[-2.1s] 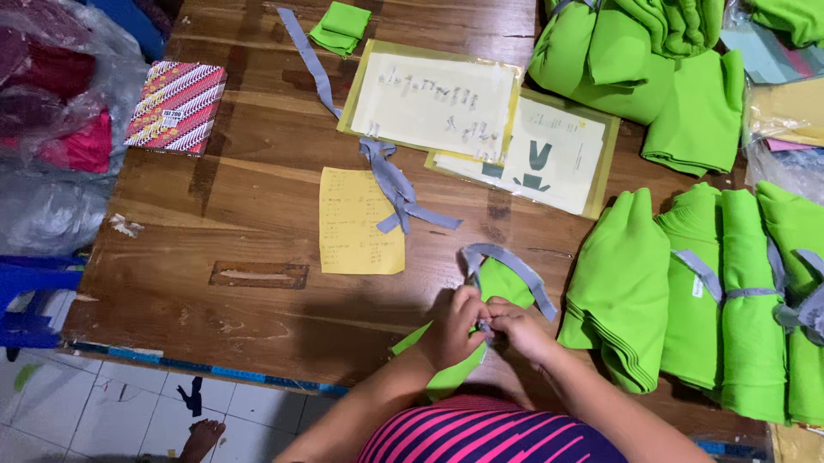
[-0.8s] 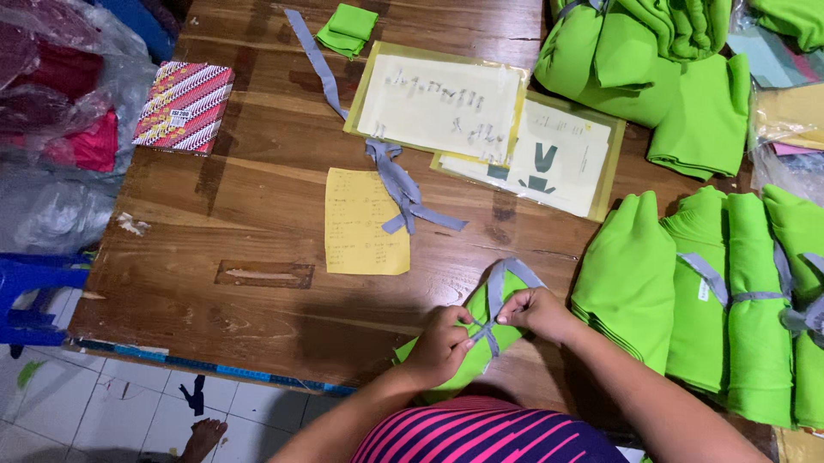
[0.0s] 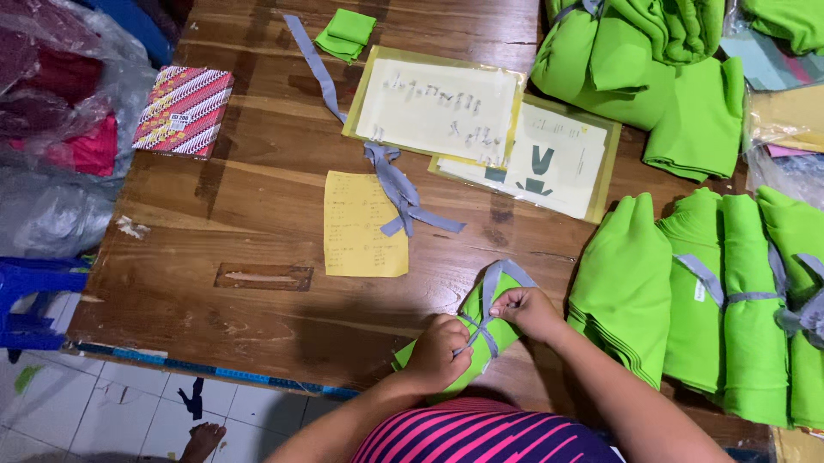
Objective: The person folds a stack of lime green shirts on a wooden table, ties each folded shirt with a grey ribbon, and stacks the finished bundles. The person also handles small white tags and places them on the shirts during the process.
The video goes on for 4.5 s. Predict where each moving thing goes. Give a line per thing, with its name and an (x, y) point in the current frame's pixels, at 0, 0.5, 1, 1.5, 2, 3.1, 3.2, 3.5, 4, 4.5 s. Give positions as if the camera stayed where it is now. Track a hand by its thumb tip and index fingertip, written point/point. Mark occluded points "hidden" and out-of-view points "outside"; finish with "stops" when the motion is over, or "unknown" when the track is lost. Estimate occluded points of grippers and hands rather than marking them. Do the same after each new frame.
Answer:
rolled lime green fabric bundle: (472, 334) (472, 335) (470, 333) (486, 328) (519, 278) (697, 119) (705, 116) (749, 141) outside outside
grey tying ribbon: (489, 304) (485, 302) (478, 292) (483, 286) (515, 238) (723, 70) (727, 70) (770, 100) outside outside
left hand: (470, 356)/(465, 360) (465, 357)/(457, 359) (467, 344)/(451, 344) (473, 366)/(456, 321) (507, 337)/(490, 287) (460, 314)/(461, 277) (461, 322)/(462, 280) (457, 324)/(463, 286) (457, 321)/(462, 286) (461, 317)/(465, 290)
right hand: (492, 318)/(495, 318) (488, 313)/(494, 314) (487, 297)/(490, 295) (523, 319)/(538, 303) (506, 356)/(548, 328) (678, 208)/(728, 184) (683, 206)/(728, 182) (709, 229)/(763, 208) outside outside

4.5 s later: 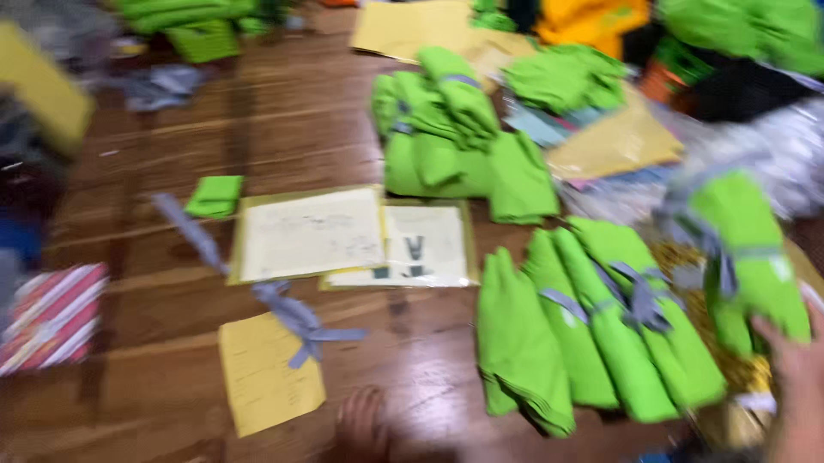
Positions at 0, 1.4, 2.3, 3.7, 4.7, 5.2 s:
stack of lime green cut fabric pieces: (520, 345) (448, 381) (430, 377) (446, 378) (438, 382) (425, 379)
yellow handwritten note: (272, 373) (272, 373) (272, 373) (272, 373) (247, 386) (238, 388)
left hand: (386, 424)/(382, 395) (439, 416)/(403, 368) (404, 435)/(406, 408) outside/(434, 435) (328, 453)/(297, 422) (338, 405)/(315, 378)
right hand: (749, 319)/(800, 283) (476, 431)/(465, 391) (492, 344)/(490, 338) (489, 403)/(495, 386) (467, 378)/(468, 362) (396, 428)/(383, 388)

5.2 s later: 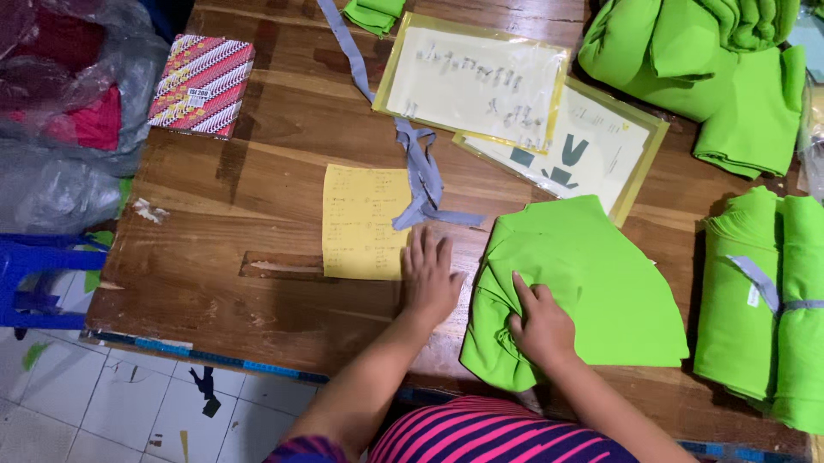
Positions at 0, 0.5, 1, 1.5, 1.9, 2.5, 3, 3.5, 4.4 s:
stack of lime green cut fabric pieces: (570, 293) (573, 289) (569, 274) (570, 282) (586, 276) (547, 281) (544, 273) (546, 277) (562, 280)
bunch of grey ribbons: (422, 176) (444, 170) stops
left hand: (466, 279)/(449, 244) (518, 266)/(506, 231) (519, 366)/(501, 288) (520, 373)/(540, 319) (509, 318)/(541, 305) (504, 368)/(530, 338) (599, 330)/(607, 308) (606, 317)/(607, 312) (605, 284)/(606, 285)
right hand: (518, 323)/(515, 282) (527, 311)/(524, 278) (568, 278)/(576, 260) (581, 303)/(634, 307) (663, 316)/(673, 309) (616, 342)/(631, 315) (609, 328)/(632, 297) (622, 329)/(642, 302) (644, 278)/(596, 275)

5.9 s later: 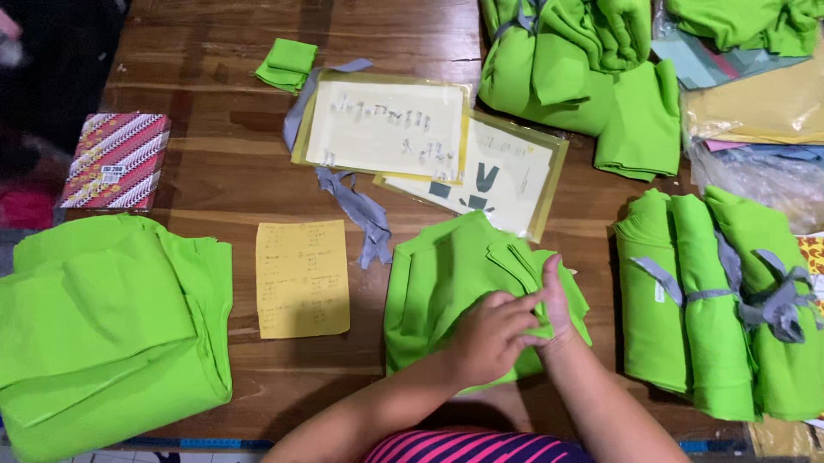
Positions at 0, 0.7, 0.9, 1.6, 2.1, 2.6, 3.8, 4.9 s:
stack of lime green cut fabric pieces: (476, 296) (461, 290) (461, 290) (461, 290) (461, 290) (461, 290) (467, 294) (459, 296)
small white tag: hidden hidden hidden (450, 158) (453, 157) (454, 156) (506, 300) (482, 314)
left hand: (540, 343)/(537, 336) (469, 330)/(473, 311) (467, 329)/(472, 312) (468, 324)/(471, 308) (468, 326)/(471, 309) (467, 328)/(470, 312) (497, 373)/(495, 372) (463, 374)/(482, 318)
right hand: (560, 262)/(511, 307) (470, 169)/(469, 154) (467, 159)/(457, 142) (463, 153)/(450, 159) (466, 158)/(452, 162) (462, 152)/(461, 164) (522, 333)/(511, 309) (499, 356)/(488, 328)

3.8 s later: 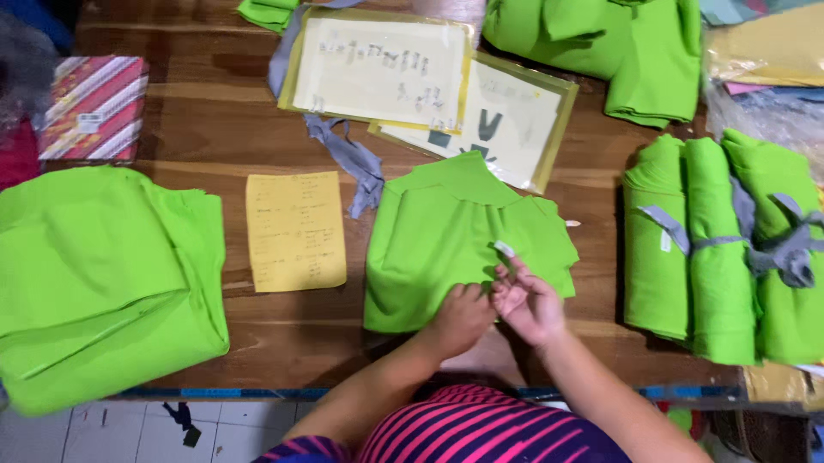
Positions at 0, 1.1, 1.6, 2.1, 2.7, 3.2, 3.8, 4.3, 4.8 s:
small white tag: (503, 250) (478, 265) (477, 264) (477, 264) (477, 264) (477, 264) (477, 264) hidden hidden
small white tag: hidden hidden hidden hidden hidden (424, 97) (553, 301) (563, 289) (477, 257)
left hand: (493, 321)/(491, 321) (459, 324)/(479, 268) (458, 328)/(482, 281) (460, 333)/(481, 280) (471, 312)/(482, 270) (462, 317)/(484, 271) (505, 331)/(505, 312) (471, 267)/(469, 261) (472, 287)/(477, 260)
right hand: (519, 281)/(508, 257) (495, 305)/(484, 277) (498, 239)/(489, 223) (442, 105)/(436, 100) (402, 88)/(401, 91) (413, 96)/(415, 100) (542, 328)/(563, 307) (548, 320)/(571, 297) (489, 289)/(481, 263)

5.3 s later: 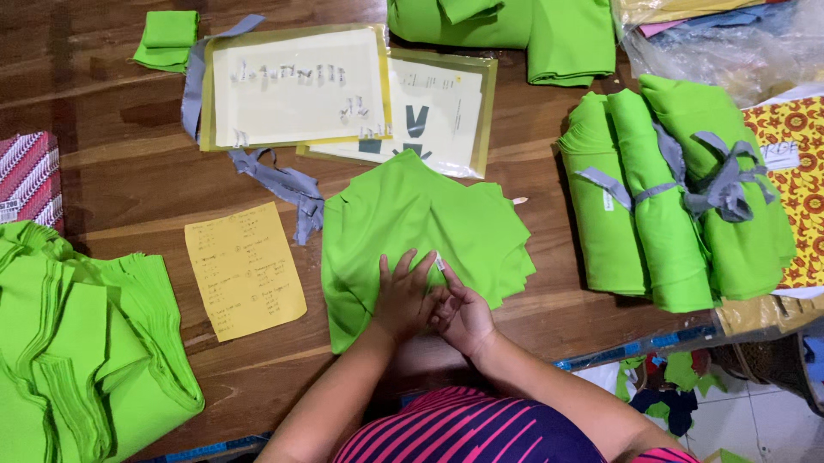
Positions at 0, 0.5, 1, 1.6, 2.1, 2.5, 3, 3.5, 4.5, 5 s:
small white tag: hidden hidden (343, 99) (336, 102) (522, 269) (522, 272) (445, 266) (448, 272) (448, 274) hidden
left hand: (443, 295)/(436, 264) (441, 320)/(440, 273) (431, 297)/(427, 297) (424, 300)/(431, 290) (470, 345)/(466, 309) (463, 297)/(462, 298) (419, 294)/(420, 275) (451, 298)/(444, 268) (403, 303)/(374, 282) (391, 300)/(358, 263)
right hand: (451, 294)/(444, 270) (458, 247)/(451, 240) (354, 106)/(337, 99) (330, 106)/(331, 106) (521, 309)/(530, 272) (501, 309)/(528, 278) (459, 294)/(445, 272) (462, 300)/(448, 281) (496, 289)/(500, 288) (380, 285)/(371, 276)

